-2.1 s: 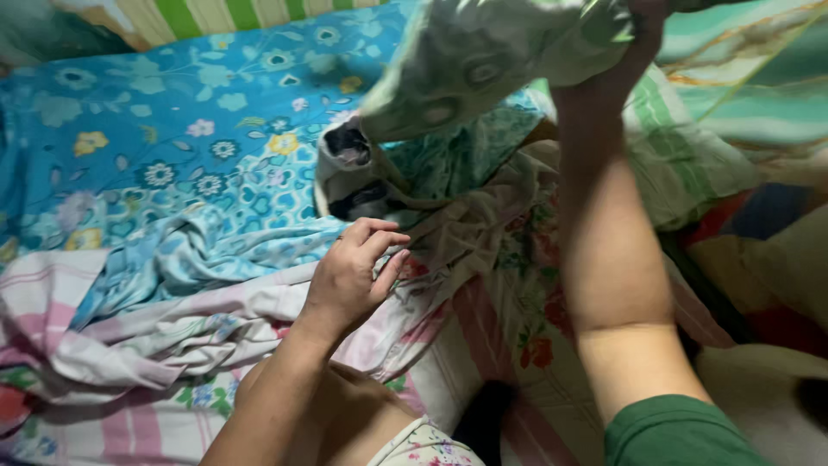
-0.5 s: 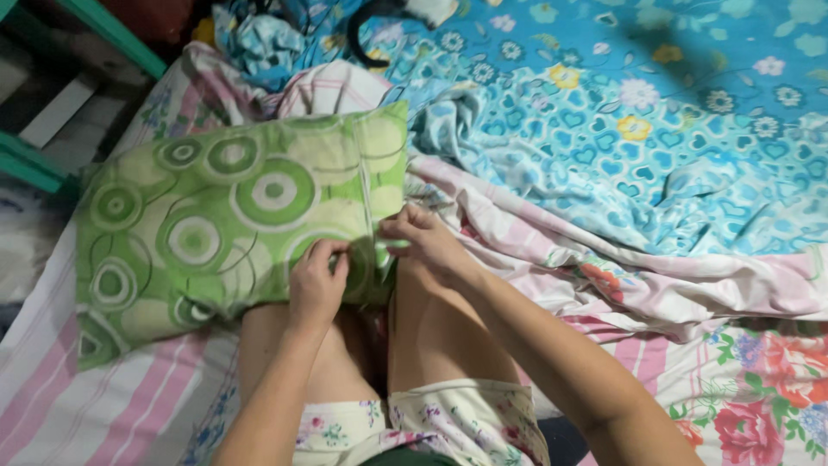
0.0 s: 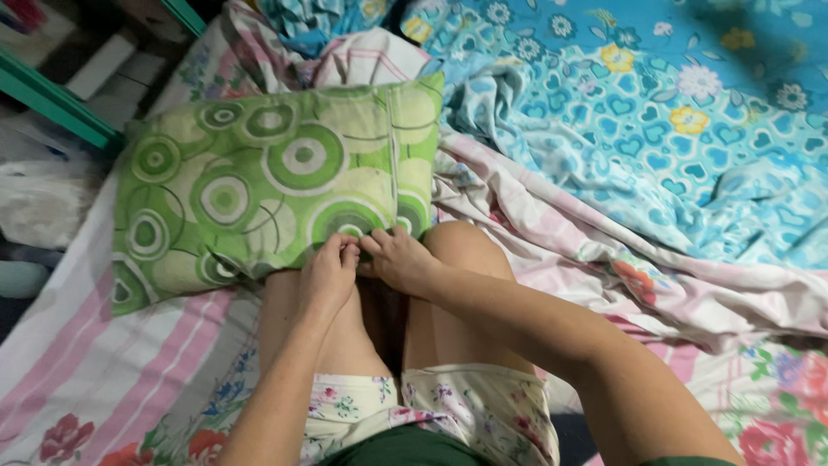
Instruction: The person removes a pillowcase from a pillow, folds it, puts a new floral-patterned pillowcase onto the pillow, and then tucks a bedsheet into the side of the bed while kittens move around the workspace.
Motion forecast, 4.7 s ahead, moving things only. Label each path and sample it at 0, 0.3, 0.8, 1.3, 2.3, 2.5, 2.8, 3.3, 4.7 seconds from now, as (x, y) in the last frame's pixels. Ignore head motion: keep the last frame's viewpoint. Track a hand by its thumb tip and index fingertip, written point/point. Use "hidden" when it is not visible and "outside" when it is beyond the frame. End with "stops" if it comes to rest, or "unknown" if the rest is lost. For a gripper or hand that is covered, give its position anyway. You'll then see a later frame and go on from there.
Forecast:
green circle-patterned pillowcase: (274, 188) (272, 189) (271, 190) (269, 194) (262, 215) (254, 210) (258, 211) (260, 210) (260, 195)
yellow monogram pillow: hidden hidden hidden hidden (376, 229) (363, 232) (405, 224) (420, 194) (399, 267)
left hand: (352, 246)/(352, 242) (339, 243)/(338, 238) (386, 253)/(363, 230) (380, 269)/(361, 246) (334, 208)/(332, 211) (304, 198)/(312, 201) (360, 199)/(358, 187) (442, 209)/(424, 169) (378, 175)/(380, 133)
right hand: (372, 272)/(367, 260) (371, 269)/(373, 263) (380, 238)/(382, 234) (390, 191)/(393, 185) (421, 163)/(421, 148) (416, 217)/(410, 212) (467, 189)/(470, 179) (457, 199)/(461, 156) (419, 197)/(414, 163)

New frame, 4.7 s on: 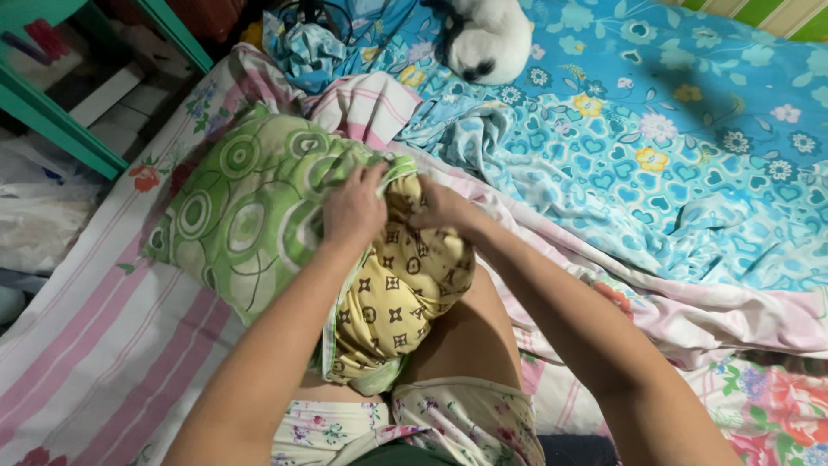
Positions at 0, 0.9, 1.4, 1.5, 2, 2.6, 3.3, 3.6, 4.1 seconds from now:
green circle-patterned pillowcase: (265, 214) (213, 197) (222, 226) (221, 240) (249, 248) (256, 256) (214, 218) (241, 229) (222, 287)
yellow monogram pillow: (395, 285) (408, 196) (462, 191) (466, 209) (465, 259) (434, 267) (408, 269) (394, 238) (425, 258)
left hand: (377, 198)/(379, 159) (284, 162)/(280, 154) (297, 195)/(281, 167) (288, 217)/(273, 185) (374, 205)/(378, 155) (394, 181)/(383, 187) (404, 99)/(418, 87) (201, 128)/(199, 122) (312, 199)/(286, 214)
right hand: (414, 218)/(409, 187) (502, 195)/(482, 181) (376, 223)/(375, 200) (395, 248)/(385, 235) (398, 251)/(404, 227) (455, 205)/(480, 205) (429, 211)/(421, 181) (444, 204)/(443, 180) (342, 218)/(346, 150)

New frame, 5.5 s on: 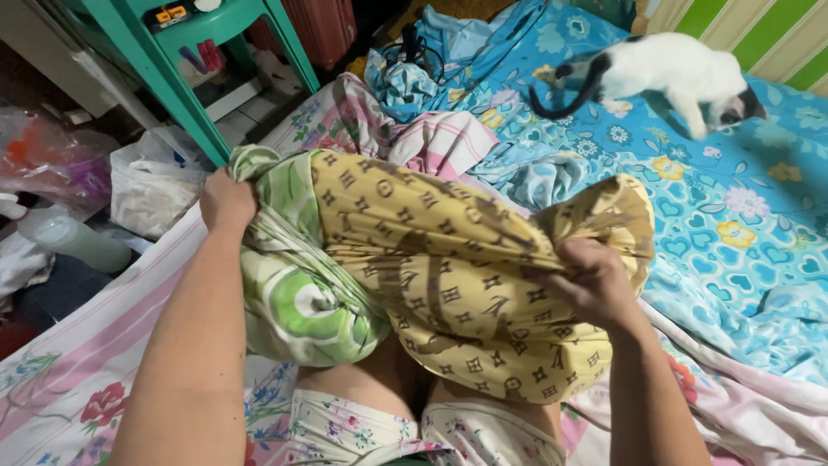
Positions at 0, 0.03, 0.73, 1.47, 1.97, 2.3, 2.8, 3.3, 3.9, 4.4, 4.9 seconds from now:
green circle-patterned pillowcase: (298, 272) (297, 272) (267, 253) (341, 221) (324, 233) (304, 203) (258, 342) outside outside stops
yellow monogram pillow: (479, 278) (478, 278) (495, 226) (513, 221) (513, 221) (513, 221) (513, 221) (513, 221) (513, 221) (505, 203) (191, 198)
left hand: (242, 179)/(239, 174) (239, 185)/(237, 179) (183, 242)/(176, 240) (286, 196)/(218, 176) (294, 242)/(282, 225) (221, 290)/(199, 269) (185, 353)/(145, 351) (174, 345)/(144, 336) (180, 349)/(149, 339) (220, 322)/(188, 326) (282, 310)/(243, 299)
right hand: (545, 278)/(565, 274) (553, 274)/(569, 272) (618, 223)/(625, 220) (403, 210)/(385, 204) (328, 269)/(328, 231) (311, 253)/(286, 218) (256, 346)/(231, 329) outside (352, 243)/(354, 222) (505, 216)/(507, 213) (265, 256)/(252, 229)

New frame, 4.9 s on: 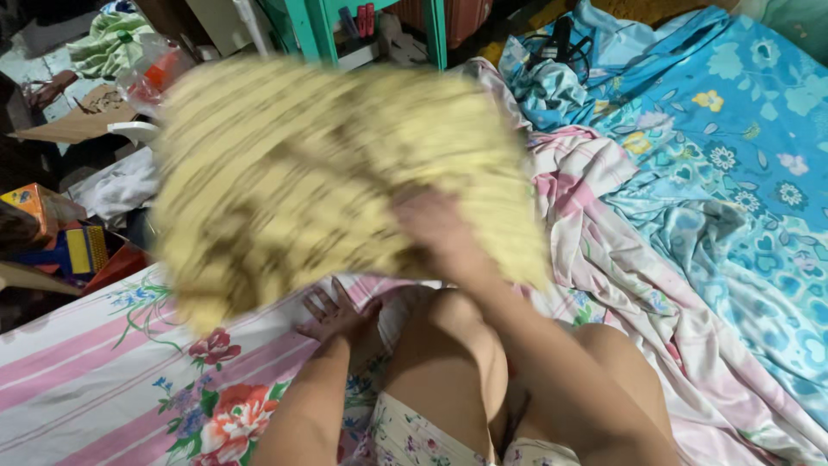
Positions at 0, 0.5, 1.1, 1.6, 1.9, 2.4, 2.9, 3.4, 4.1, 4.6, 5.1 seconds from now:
yellow monogram pillow: (343, 181) (319, 243) (319, 243) (319, 243) (319, 243) hidden hidden hidden hidden hidden hidden
pink-striped floral bedsheet: (285, 356) (285, 356) (285, 356) outside outside outside outside outside outside outside outside
blue floral heart-patterned bedsheet: (724, 168) (724, 168) (724, 168) (724, 168) (724, 168) (724, 168) (724, 168) outside outside outside (804, 248)
left hand: (378, 300)/(338, 277) (357, 299)/(352, 280) (491, 261)/(484, 257) (630, 351)/(705, 320) (673, 306)/(691, 301) (730, 377)/(762, 345) (823, 430)/outside (768, 382)/(807, 353) (827, 327)/outside (751, 254)/(755, 245) outside
right hand: (403, 258)/(401, 229) (533, 280)/(537, 256) (652, 338)/(659, 323) outside outside outside outside outside outside outside outside

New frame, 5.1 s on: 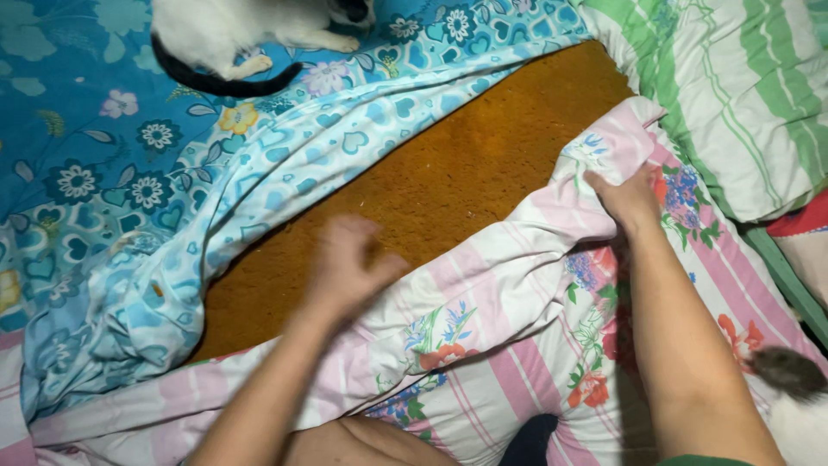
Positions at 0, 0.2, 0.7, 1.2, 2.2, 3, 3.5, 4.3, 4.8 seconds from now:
pink-striped floral bedsheet: (498, 330) (517, 321) (498, 285) (469, 269) (458, 272) (532, 312) (558, 297) (568, 261) (586, 225)
left hand: (382, 268)/(362, 230) (437, 299)/(434, 254) (374, 196)/(361, 184) (367, 209)/(353, 194) (369, 208)/(350, 191) (356, 213)/(339, 199) (526, 225)/(496, 173) (550, 92)/(543, 81) (579, 77)/(584, 59)
right hand: (583, 177)/(633, 157) (574, 153)/(591, 138) (521, 145)/(536, 134) (509, 194)/(524, 180) (513, 190)/(532, 176) (440, 213)/(482, 191) (655, 240)/(688, 219) (671, 220)/(701, 202) (663, 230)/(691, 215)

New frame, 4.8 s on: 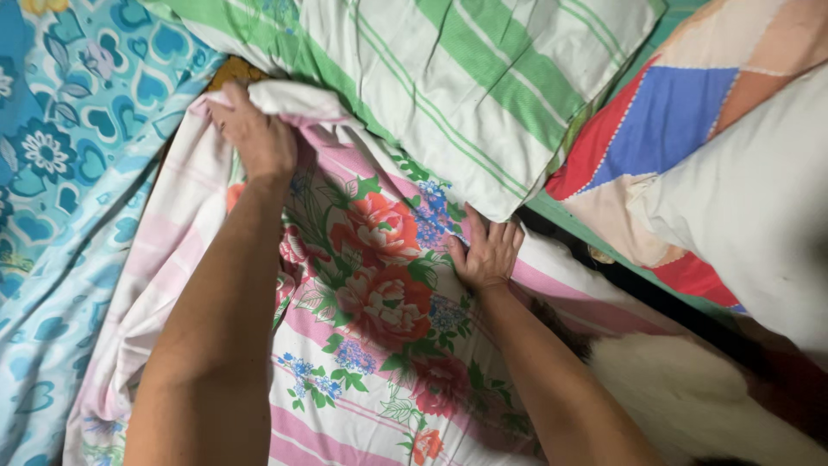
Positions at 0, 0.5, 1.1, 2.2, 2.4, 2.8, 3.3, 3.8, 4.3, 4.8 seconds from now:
pink-striped floral bedsheet: (356, 298) (343, 279) (345, 269) (310, 417) (288, 419) (314, 340) (300, 324) (312, 317) (312, 305) (297, 280)
left hand: (257, 114)/(243, 92) (291, 116)/(273, 97) (306, 116)/(277, 96) (216, 320)/(152, 325) (127, 264)/(83, 251) (146, 163)/(97, 134) (202, 163)/(148, 161) (245, 167)/(171, 172) (178, 143)/(140, 152) (274, 124)/(189, 69)
right hand: (449, 236)/(470, 203) (449, 239)/(472, 205) (426, 238)/(433, 219) (336, 109)/(343, 85) (325, 99)/(339, 74) (359, 106)/(360, 90) (345, 109)/(349, 88) (286, 81)/(296, 56) (305, 54)/(304, 56) (316, 68)/(315, 65)

